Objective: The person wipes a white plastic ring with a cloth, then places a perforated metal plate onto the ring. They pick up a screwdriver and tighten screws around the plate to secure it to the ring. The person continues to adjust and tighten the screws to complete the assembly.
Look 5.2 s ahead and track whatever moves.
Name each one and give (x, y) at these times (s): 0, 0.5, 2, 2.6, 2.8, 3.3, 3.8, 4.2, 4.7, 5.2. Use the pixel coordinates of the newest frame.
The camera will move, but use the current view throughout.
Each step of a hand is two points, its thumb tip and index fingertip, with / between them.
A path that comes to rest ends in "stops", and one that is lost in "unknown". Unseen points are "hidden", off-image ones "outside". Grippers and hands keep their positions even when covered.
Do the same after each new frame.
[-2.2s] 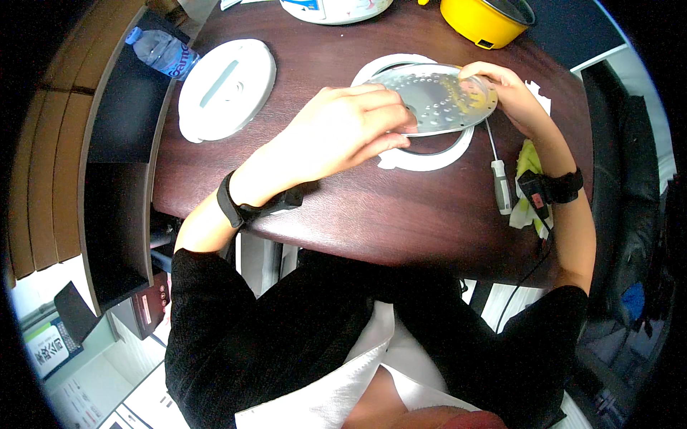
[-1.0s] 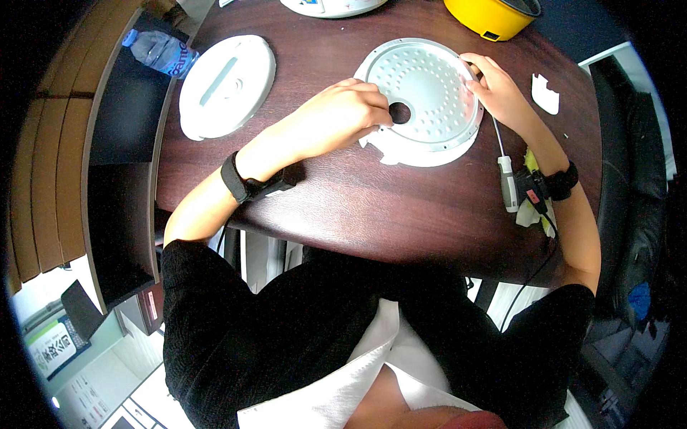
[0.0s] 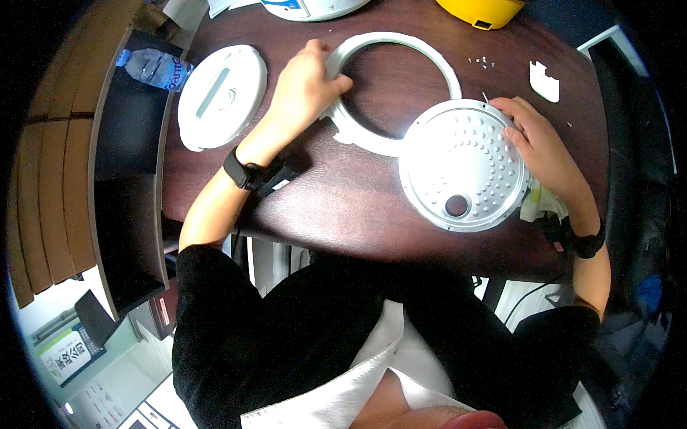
perforated round metal plate: (465, 165) (473, 144) (398, 92) (393, 90) (392, 88) (396, 102) (394, 105) (404, 104) (408, 105) (391, 99)
white plastic ring: (392, 93) (361, 83) (389, 102) (382, 100) (383, 102) (382, 110) (388, 111) (390, 107) (394, 108) (374, 106)
left hand: (345, 80)/(325, 51) (307, 67)/(309, 57) (325, 51)/(352, 60) (329, 62)/(350, 67) (332, 63)/(352, 70) (338, 67)/(355, 70) (339, 65)/(354, 69) (350, 70)/(360, 76) (353, 85)/(362, 78) (350, 75)/(359, 81)
right hand: (511, 127)/(496, 106) (521, 111)/(507, 92) (455, 66)/(445, 50) (450, 65)/(441, 46) (444, 55)/(430, 36) (445, 62)/(433, 46) (435, 66)/(437, 53) (443, 64)/(436, 49) (445, 68)/(442, 55) (403, 150)/(399, 117)

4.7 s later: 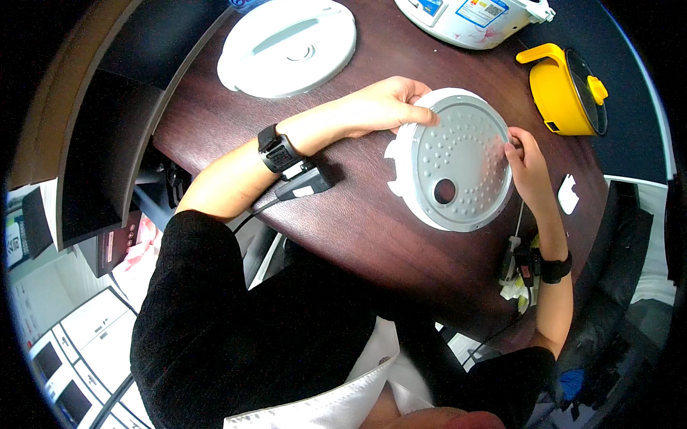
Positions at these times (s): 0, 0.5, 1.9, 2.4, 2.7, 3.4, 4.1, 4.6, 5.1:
perforated round metal plate: (463, 160) (461, 153) (455, 156) (455, 155) (458, 156) (458, 151) (498, 157) (492, 175) (492, 172)
white plastic ring: (453, 158) (451, 155) (447, 157) (447, 156) (449, 157) (454, 149) (505, 144) (499, 163) (503, 159)
left hand: (439, 121)/(443, 116) (443, 111)/(439, 116) (434, 117)/(430, 115) (435, 120)/(429, 111) (437, 120)/(429, 112) (439, 114)/(434, 103) (437, 119)/(444, 87) (426, 118)/(431, 93) (429, 125)/(437, 98)
right hand: (506, 145)/(508, 132) (450, 205)/(465, 176) (429, 214)/(439, 199) (426, 214)/(438, 200) (431, 215)/(441, 200) (512, 141)/(501, 147) (538, 190)/(555, 183) (514, 218)/(552, 203) (518, 207)/(555, 198)

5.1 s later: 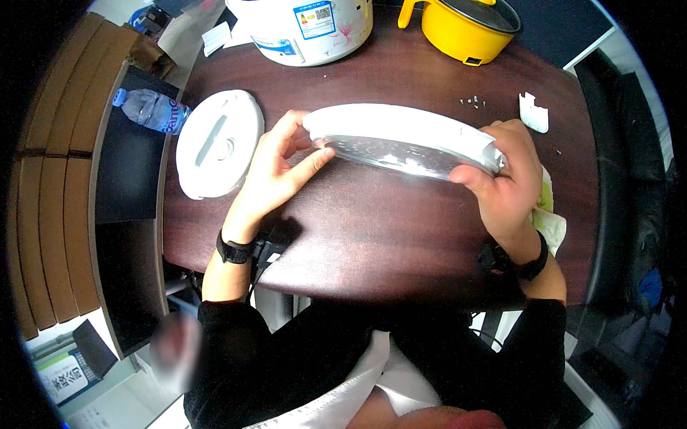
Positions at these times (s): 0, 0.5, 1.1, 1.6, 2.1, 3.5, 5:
perforated round metal plate: (399, 157) (418, 148) (432, 142) (425, 130) (417, 113) (402, 152) (392, 172)
white plastic ring: (403, 137) (420, 132) (435, 130) (429, 121) (419, 105) (399, 156) (391, 177)
left hand: (330, 153)/(323, 126) (384, 124)/(357, 54) (421, 112)/(393, 65) (413, 92)/(381, 52) (387, 69)/(358, 45) (386, 106)/(356, 105) (386, 216)/(413, 179)
right hand: (440, 173)/(475, 136) (452, 137)/(483, 119) (465, 120)/(493, 115) (477, 98)/(487, 87) (475, 90)/(481, 84) (439, 106)/(444, 120) (436, 142)/(461, 144)

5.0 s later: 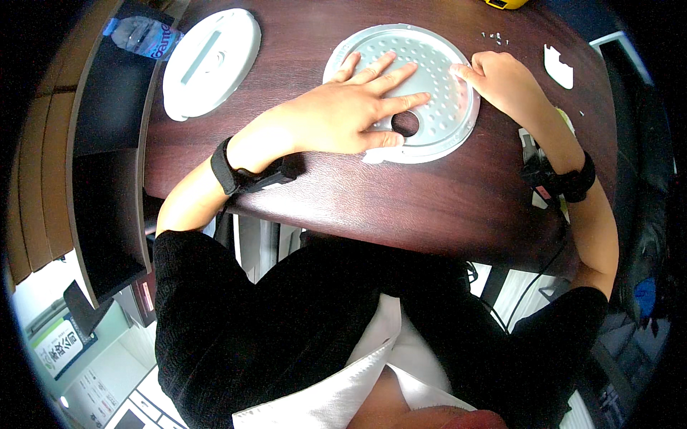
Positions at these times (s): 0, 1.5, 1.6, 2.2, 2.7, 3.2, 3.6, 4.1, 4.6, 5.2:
small screw: hidden hidden hidden hidden hidden hidden hidden (500, 40) (472, 73) (408, 150)
left hand: (393, 137)/(428, 99) (392, 152)/(429, 107) (392, 151)/(429, 106) unknown
right hand: (454, 69)/(481, 79) (453, 72)/(487, 99) (454, 77)/(487, 102) (455, 104)/(488, 112) (455, 104)/(484, 113) (526, 68)/(536, 84) (505, 40)/(518, 52) (502, 40)/(520, 54) (475, 113)/(485, 114) (414, 154)/(420, 148)

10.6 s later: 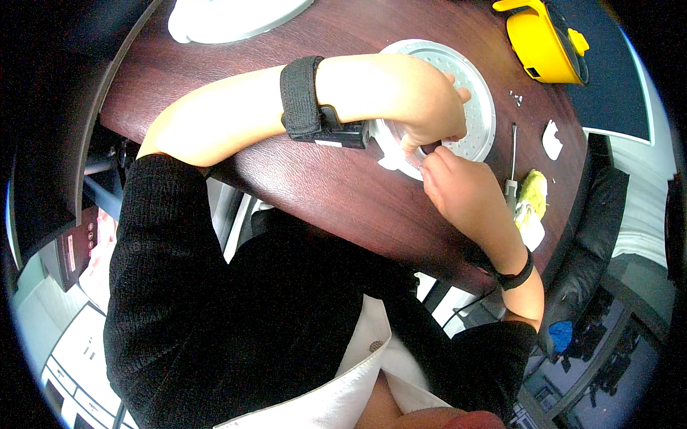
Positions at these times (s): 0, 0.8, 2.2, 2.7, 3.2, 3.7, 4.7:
screwdriver with gray and white handle: (512, 183) (512, 183) (512, 183) (512, 183) (512, 183) (528, 194) (517, 190)
left hand: (404, 144)/(456, 136) (405, 143)/(456, 135) (411, 152)/(454, 136) (402, 145)/(448, 132) (396, 144)/(453, 138) (397, 139)/(453, 135) (419, 139)/(458, 117)
right hand: (424, 176)/(432, 168) (426, 174)/(433, 167) (430, 172)/(435, 165) (425, 172)/(421, 156) (497, 183)/(520, 187) (522, 207)/(524, 201) (507, 197)/(509, 210)

